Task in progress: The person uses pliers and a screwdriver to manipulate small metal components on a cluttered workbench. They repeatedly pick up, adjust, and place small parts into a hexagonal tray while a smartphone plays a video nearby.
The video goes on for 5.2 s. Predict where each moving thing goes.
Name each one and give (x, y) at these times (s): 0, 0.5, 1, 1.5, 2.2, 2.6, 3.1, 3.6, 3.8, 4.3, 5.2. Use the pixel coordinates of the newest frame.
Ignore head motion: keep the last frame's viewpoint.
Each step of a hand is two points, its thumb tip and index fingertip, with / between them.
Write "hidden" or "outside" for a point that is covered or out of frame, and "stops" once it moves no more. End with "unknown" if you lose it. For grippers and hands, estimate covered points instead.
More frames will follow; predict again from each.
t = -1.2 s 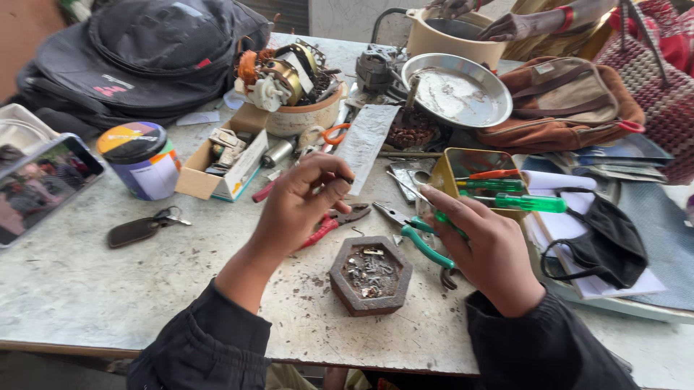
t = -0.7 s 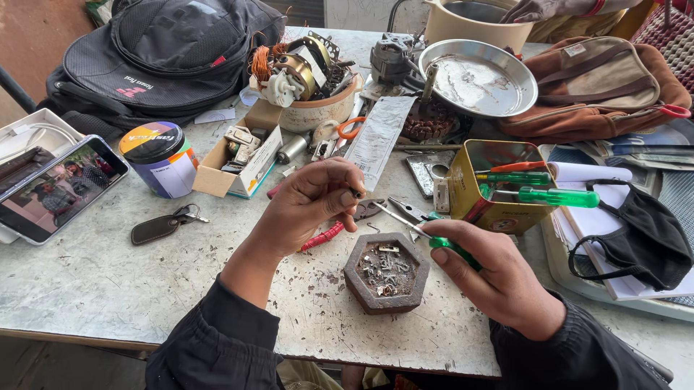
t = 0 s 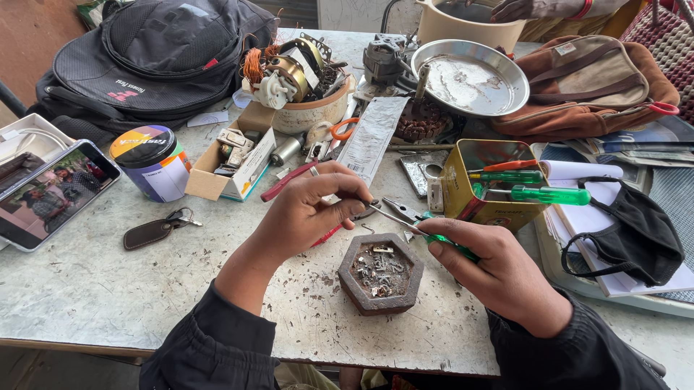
small green-handled screwdriver: (427, 235) (421, 231) (413, 225) (418, 221) (403, 213) (407, 218) (406, 214) (401, 213) (401, 211) (411, 214) (417, 215)
left hand: (359, 206)/(368, 196) (361, 210)/(369, 201) (362, 210)/(369, 195) (363, 209)/(363, 198) (358, 201)/(358, 192) (355, 200)/(355, 192) (357, 202)/(357, 195) (361, 204)/(359, 196) (359, 205)/(358, 197) (363, 205)/(361, 197) (369, 212)/(367, 205)
right hand: (433, 249)/(419, 228) (427, 245)/(414, 226) (420, 245)/(407, 217) (422, 233)/(419, 209) (417, 229)/(405, 208) (414, 230)/(410, 211) (412, 227)/(406, 210) (419, 230)/(402, 206) (421, 230)/(403, 207) (416, 228)/(414, 208) (426, 222)/(414, 200)

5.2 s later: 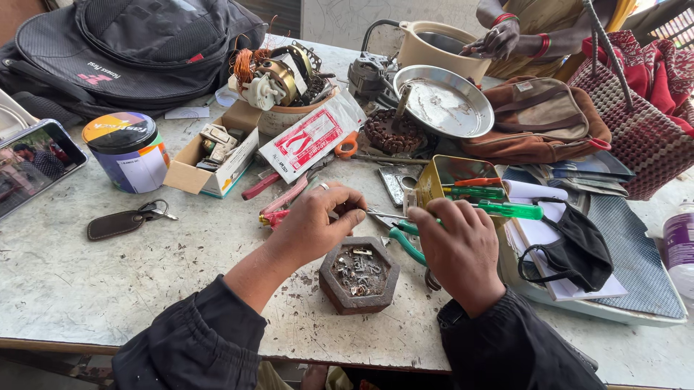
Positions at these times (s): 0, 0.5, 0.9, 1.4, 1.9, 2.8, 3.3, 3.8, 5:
small green-handled screwdriver: (409, 219) (429, 219) (422, 233) (420, 231) (408, 228) (416, 231) (417, 231) (421, 232) (405, 269)
small metal component: (365, 211) (367, 206) (391, 234) (396, 233) (400, 236) (396, 235) (397, 232) (398, 229) (386, 226)
left hand: (364, 214)/(362, 207) (363, 212)/(367, 203) (386, 240)/(392, 229) (388, 235)/(393, 225) (396, 241)/(401, 227) (390, 237)/(395, 225) (389, 230)/(397, 218) (391, 231)/(397, 220) (377, 222)/(385, 220)
right hand: (416, 226)/(407, 205) (415, 220)/(414, 210) (396, 241)/(403, 226) (406, 236)/(402, 229) (408, 237)/(396, 232) (408, 235)/(398, 233) (407, 236)/(399, 228) (402, 240)/(399, 225) (401, 246)/(392, 224)

